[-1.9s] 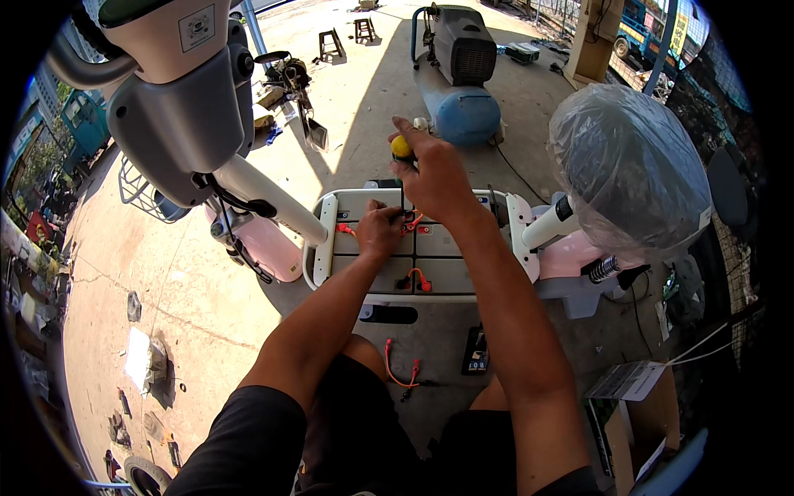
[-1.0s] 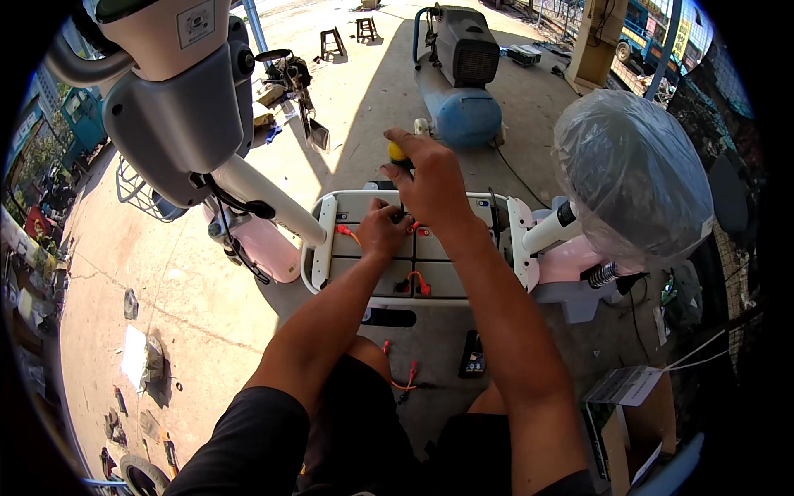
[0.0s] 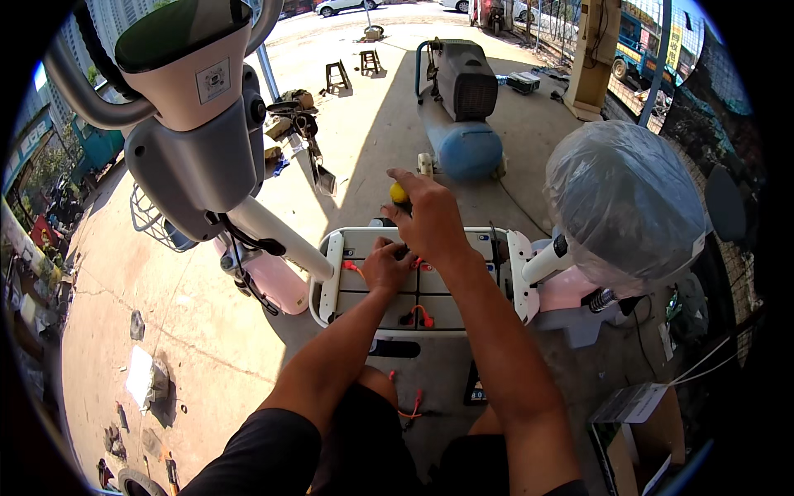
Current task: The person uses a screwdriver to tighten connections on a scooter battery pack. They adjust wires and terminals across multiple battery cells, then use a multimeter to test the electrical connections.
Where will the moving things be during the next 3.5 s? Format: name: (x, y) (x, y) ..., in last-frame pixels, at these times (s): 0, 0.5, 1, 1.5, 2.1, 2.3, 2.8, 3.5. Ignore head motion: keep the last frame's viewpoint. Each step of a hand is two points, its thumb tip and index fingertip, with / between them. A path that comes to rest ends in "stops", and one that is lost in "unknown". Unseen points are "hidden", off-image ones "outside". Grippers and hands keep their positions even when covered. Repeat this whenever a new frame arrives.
right hand: (391, 207)/(394, 178) (387, 209)/(391, 173) (391, 212)/(396, 177) (394, 209)/(386, 180) (391, 205)/(397, 174) (385, 205)/(388, 169) (390, 209)/(397, 181) (376, 180)/(385, 196)

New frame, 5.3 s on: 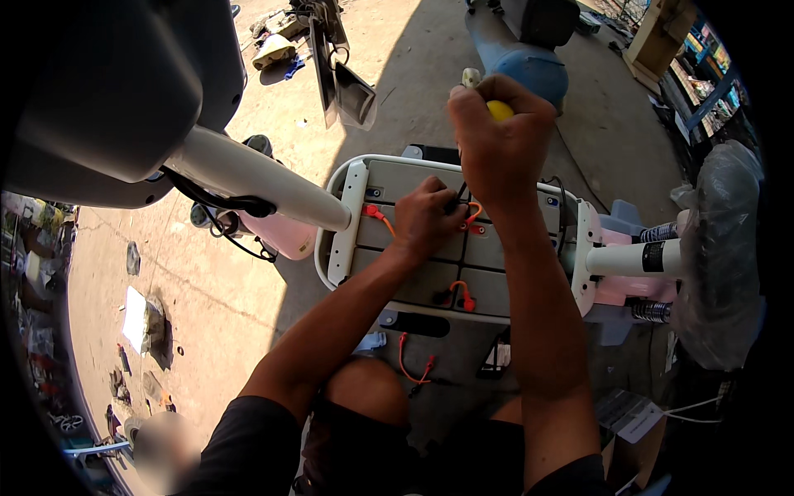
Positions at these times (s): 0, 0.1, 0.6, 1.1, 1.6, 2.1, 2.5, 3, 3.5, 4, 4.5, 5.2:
left hand: (463, 208)/(456, 200) (462, 208)/(455, 200) (463, 209)/(456, 202) (464, 209)/(456, 202) (456, 211)/(456, 199) (441, 204)/(452, 190) (436, 203)/(449, 187) stops
right hand: (456, 89)/(458, 115) (458, 91)/(459, 117) (464, 88)/(469, 117) (464, 86)/(470, 115) (476, 87)/(477, 113) (482, 87)/(479, 113) (481, 83)/(479, 109) (484, 84)/(483, 111) (452, 94)/(467, 116) (464, 96)/(475, 122) (467, 94)/(477, 122) (470, 89)/(478, 114)

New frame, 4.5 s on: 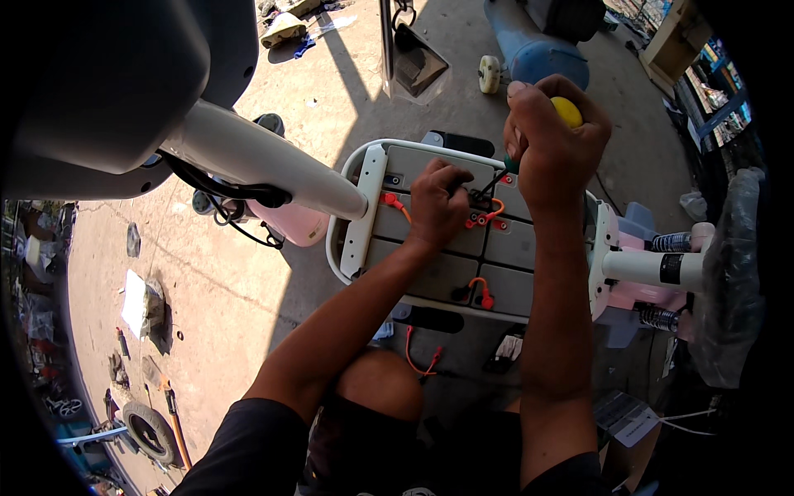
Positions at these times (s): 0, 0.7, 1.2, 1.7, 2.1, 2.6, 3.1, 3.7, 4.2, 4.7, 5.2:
green screwdriver with yellow cap: (515, 161) (512, 162) (515, 161) (514, 162) (526, 164) (614, 340) (622, 356) (626, 365) (620, 359) (618, 354) (620, 351)
short orange battery jumper wire: (501, 206) (500, 207) (500, 208) (501, 208) (498, 204) (491, 199) (478, 188) stops
left hand: (456, 185)/(469, 176) (456, 187)/(469, 178) (457, 189)/(469, 178) (462, 196)/(473, 179) (461, 188)/(473, 173) (454, 186)/(467, 167) (442, 178)/(447, 169) (453, 179)/(455, 171) (456, 182)/(458, 172) (458, 179)/(458, 171) (466, 181)/(459, 175)
right hand: (512, 84)/(520, 115) (515, 79)/(520, 106) (522, 80)/(524, 108) (520, 81)/(522, 106) (531, 94)/(538, 122) (640, 288)/(632, 311) (641, 320)/(632, 339) (644, 331)/(636, 348) (636, 324)/(628, 338) (634, 318)/(628, 339) (633, 317)/(628, 332)

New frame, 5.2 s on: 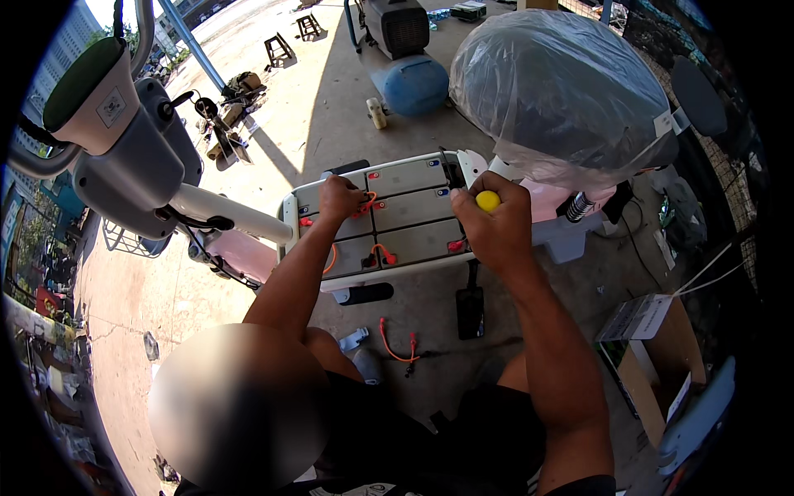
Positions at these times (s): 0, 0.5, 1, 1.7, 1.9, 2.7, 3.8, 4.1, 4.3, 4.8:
green screwdriver with yellow cap: (474, 224) (474, 225) (471, 225) (474, 223) (474, 221) (476, 223) (494, 239) (494, 245) (491, 243) (486, 242)
left hand: (360, 194)/(356, 192) (359, 192)/(352, 195) (353, 193)/(346, 194) (355, 193)/(349, 194) (355, 192)/(348, 194) (353, 189)/(343, 196) (349, 193)/(347, 193) (355, 206)/(354, 203) (360, 211)/(357, 208) (357, 218)/(360, 215)
right hand: (455, 193)/(470, 208) (454, 194)/(470, 209) (452, 194)/(468, 209) (456, 191)/(474, 208) (456, 190)/(474, 204) (459, 191)/(472, 199) (475, 207)/(490, 216) (478, 220)/(489, 216) (477, 218)/(488, 215) (470, 219)/(482, 212)

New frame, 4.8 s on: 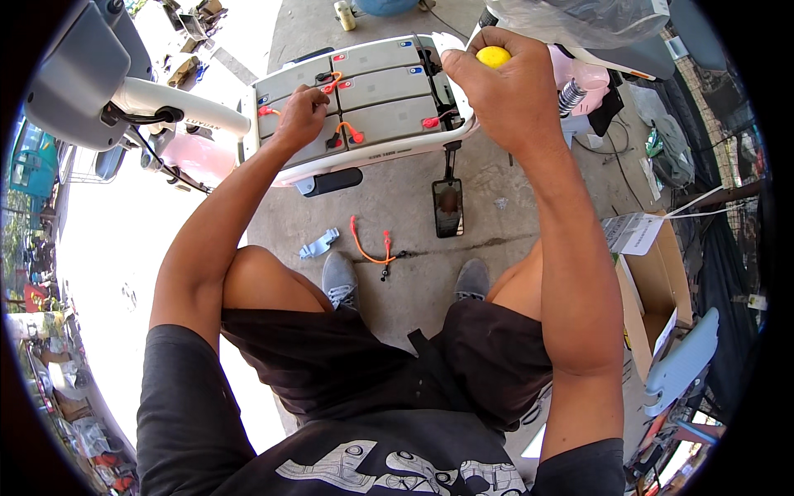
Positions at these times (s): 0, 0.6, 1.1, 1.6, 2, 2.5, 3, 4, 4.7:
right hand: (449, 61)/(462, 64) (450, 63)/(462, 64) (454, 65)/(467, 64) (454, 69)/(472, 79) (451, 73)/(467, 85) (450, 78)/(466, 90) (441, 79)/(467, 91) (452, 74)/(474, 88) (450, 70)/(469, 83)

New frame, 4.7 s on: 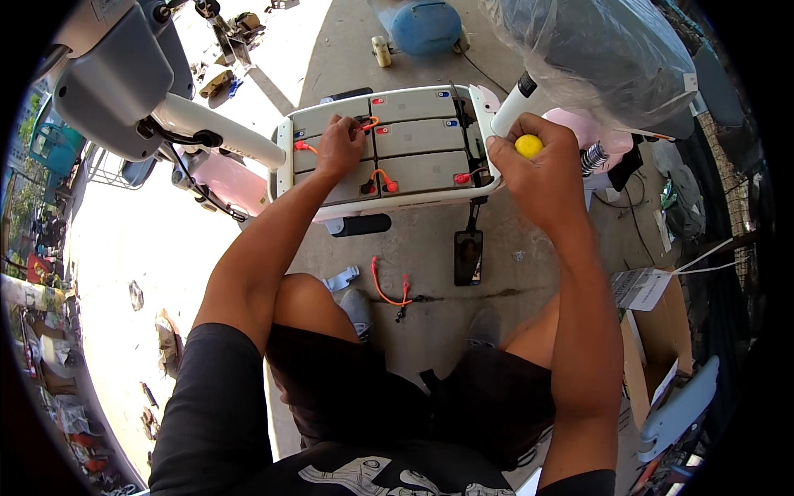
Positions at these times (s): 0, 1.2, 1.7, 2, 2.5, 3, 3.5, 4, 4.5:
green screwdriver with yellow cap: (504, 162) (571, 212) (663, 255) (606, 297) (600, 291) (595, 294) (589, 297) (580, 279) (559, 266)
small clear bag of screws: hidden (598, 254) (598, 254) (598, 254) (598, 254) (589, 252) (578, 249) (562, 246) (520, 216)
left hand: (362, 130)/(357, 128) (320, 150)/(320, 145) (316, 312)/(316, 300) (340, 298)/(340, 289) (342, 282)/(344, 274) (345, 281)/(345, 277) (353, 287)/(348, 284) (347, 292)/(338, 288) (300, 265)/(303, 251)
right hand: (494, 140)/(509, 152) (542, 150)/(562, 176) (671, 194)/(668, 205) (604, 254)/(600, 255) (593, 262)/(601, 253) (592, 261)/(595, 259) (583, 266)/(587, 264) (557, 252)/(561, 245) (512, 228)/(521, 206)

